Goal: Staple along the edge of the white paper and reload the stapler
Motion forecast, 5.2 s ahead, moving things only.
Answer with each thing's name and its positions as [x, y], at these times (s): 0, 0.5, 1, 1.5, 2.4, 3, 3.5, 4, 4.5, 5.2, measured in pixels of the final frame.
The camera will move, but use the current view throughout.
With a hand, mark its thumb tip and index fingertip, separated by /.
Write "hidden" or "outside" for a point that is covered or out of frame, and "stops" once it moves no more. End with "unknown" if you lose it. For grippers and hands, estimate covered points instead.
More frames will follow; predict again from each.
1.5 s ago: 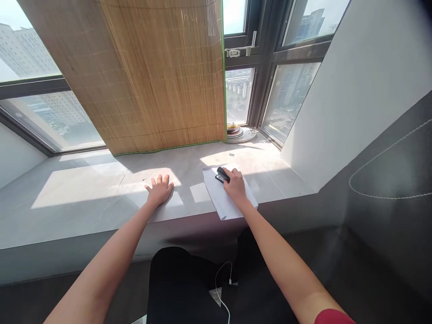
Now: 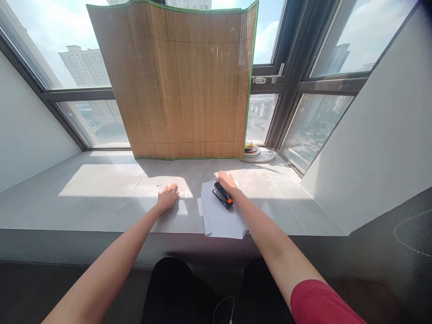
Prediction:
white paper sheets: [223, 212] [184, 214] [185, 211] [194, 209] [223, 210] stops
black stapler with orange button: [223, 195] [185, 198] [186, 196] [193, 192] [223, 194] [225, 200] [225, 199] [223, 196] [209, 204] [223, 197]
strip of staples: hidden hidden hidden hidden hidden hidden hidden hidden [192, 210] [207, 206]
left hand: [174, 192]/[176, 186] [158, 201]/[160, 193] [158, 201]/[159, 193] [158, 201]/[159, 194] [211, 215]/[209, 202] [210, 214]/[208, 202] [211, 215]/[205, 199] [196, 197]/[198, 193] [188, 204]/[192, 197] [210, 201]/[208, 203]
right hand: [218, 181]/[216, 177] [183, 180]/[183, 173] [228, 180]/[230, 186] [194, 200]/[190, 194] [225, 199]/[221, 191] [240, 198]/[241, 208] [241, 197]/[244, 207] [223, 202]/[220, 197] [215, 211]/[204, 209] [210, 211]/[207, 209]

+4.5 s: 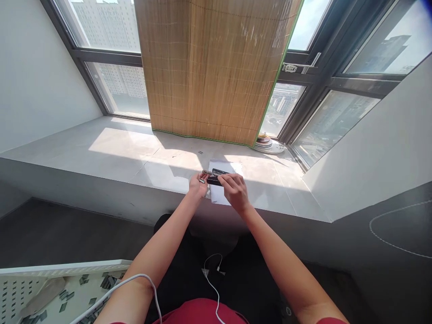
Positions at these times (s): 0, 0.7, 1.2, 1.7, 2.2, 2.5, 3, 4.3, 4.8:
black stapler with orange button: [218, 177] [231, 174] [232, 176] [231, 179] [231, 179] [231, 179] [231, 179] [233, 176] [233, 176]
strip of staples: [200, 151] [200, 151] [200, 151] [200, 151] [203, 151] [201, 155] [208, 163] [217, 172] [218, 172]
strip of staples: [202, 180] [218, 177] [226, 173] [253, 161] stops
left hand: [200, 174]/[204, 169] [221, 173]/[218, 175] [220, 167]/[225, 170] [199, 175]/[197, 170] [199, 155]/[202, 151] [198, 157]/[201, 157] [205, 168]/[209, 168] [215, 172]/[217, 173] [215, 173]/[218, 173]
right hand: [224, 181]/[215, 178] [220, 180]/[218, 178] [231, 172]/[226, 169] [254, 162]/[252, 164] [257, 160]/[258, 165] [256, 161]/[256, 165] [247, 160]/[247, 168] [233, 179]/[231, 172] [234, 179]/[232, 172]

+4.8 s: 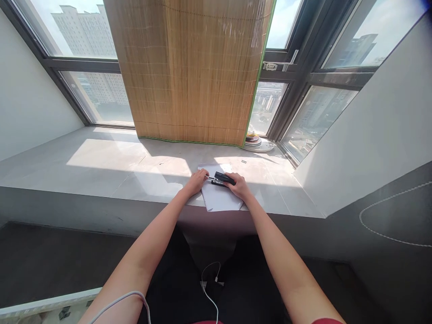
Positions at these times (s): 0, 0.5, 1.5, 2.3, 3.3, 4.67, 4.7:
black stapler with orange button: [224, 179] [224, 180] [224, 179] [222, 189] [248, 175] stops
left hand: [205, 177]/[208, 178] [206, 177]/[209, 178] [208, 178]/[209, 179] [214, 193]/[214, 185] [216, 172]/[218, 168] [236, 181]/[239, 182] [236, 182]/[240, 182]
right hand: [224, 183]/[222, 175] [224, 183]/[222, 175] [225, 182]/[223, 174] [221, 192]/[217, 185] [251, 176]/[246, 169] stops

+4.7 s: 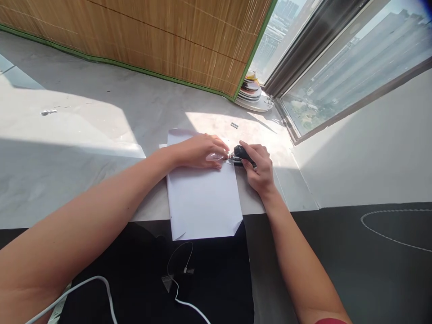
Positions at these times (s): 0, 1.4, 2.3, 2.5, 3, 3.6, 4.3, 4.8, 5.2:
white paper sheets: [203, 186] [208, 189] [208, 189] [206, 188] [206, 188] [199, 185] [240, 176] [240, 176] [219, 168]
black stapler with orange button: [243, 156] [238, 157] [247, 153] [247, 150] [242, 146] [197, 156] [244, 161] [244, 161] [223, 154]
left hand: [221, 166]/[227, 165] [223, 166]/[220, 166] [221, 166]/[222, 165] [218, 164]/[223, 164] [164, 126]/[167, 121] [108, 138]/[95, 124] stops
right hand: [246, 159]/[238, 140] [241, 159]/[230, 145] [253, 155]/[244, 141] [254, 152]/[248, 139] [249, 151]/[247, 135] [205, 166]/[195, 144] [274, 160]/[267, 166] [251, 145]/[245, 141] [217, 138]/[212, 127]

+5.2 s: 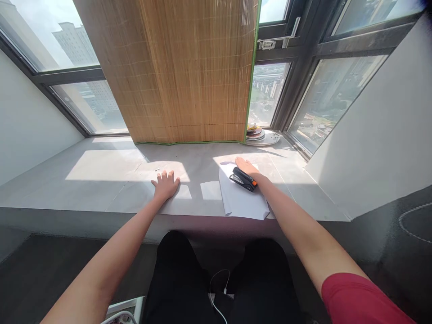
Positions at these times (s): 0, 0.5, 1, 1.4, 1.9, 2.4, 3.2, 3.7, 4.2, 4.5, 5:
white paper sheets: [243, 191] [188, 195] [187, 194] [187, 194] [193, 194] [224, 192] [216, 188] stops
black stapler with orange button: [244, 179] [188, 182] [186, 182] [186, 182] [191, 181] [224, 177] [223, 182] [222, 181] [223, 182] [219, 179] [197, 190]
left hand: [178, 177]/[173, 172] [163, 185]/[165, 177] [164, 184]/[166, 177] [164, 184]/[165, 176] [164, 184]/[167, 176] [172, 182]/[176, 175] [207, 190]/[205, 180] [197, 178]/[200, 175] [194, 177]/[201, 181] [174, 178]/[186, 172] [172, 183]/[182, 173]
right hand: [236, 169]/[233, 162] [183, 172]/[183, 165] [220, 161]/[221, 166] [225, 166]/[227, 170] [193, 188]/[193, 182] [224, 184]/[225, 177] [234, 173]/[232, 179] [235, 176]/[234, 185] [231, 176]/[231, 180] [215, 184]/[216, 181] [197, 197]/[189, 197]

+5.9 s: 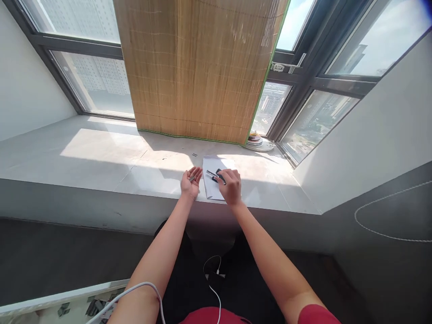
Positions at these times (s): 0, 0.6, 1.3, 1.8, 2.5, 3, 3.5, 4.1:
strip of staples: [192, 178] [224, 165] [253, 152] [249, 159] stops
strip of staples: [194, 155] [194, 155] [194, 155] [194, 155] [194, 155] [203, 163] [208, 167] [211, 172]
left hand: [187, 171]/[194, 166] [194, 165]/[204, 168] [188, 173]/[184, 168] [188, 173]/[184, 168] [195, 156]/[197, 155] [203, 161]/[203, 162] [210, 167]/[208, 166] [213, 172]/[213, 170]
right hand: [215, 177]/[213, 176] [199, 178]/[194, 181] [253, 153]/[251, 155] [255, 160]/[253, 161] [251, 172]/[250, 171] [251, 171]/[251, 171] [241, 167]/[240, 172] [226, 182]/[226, 178]

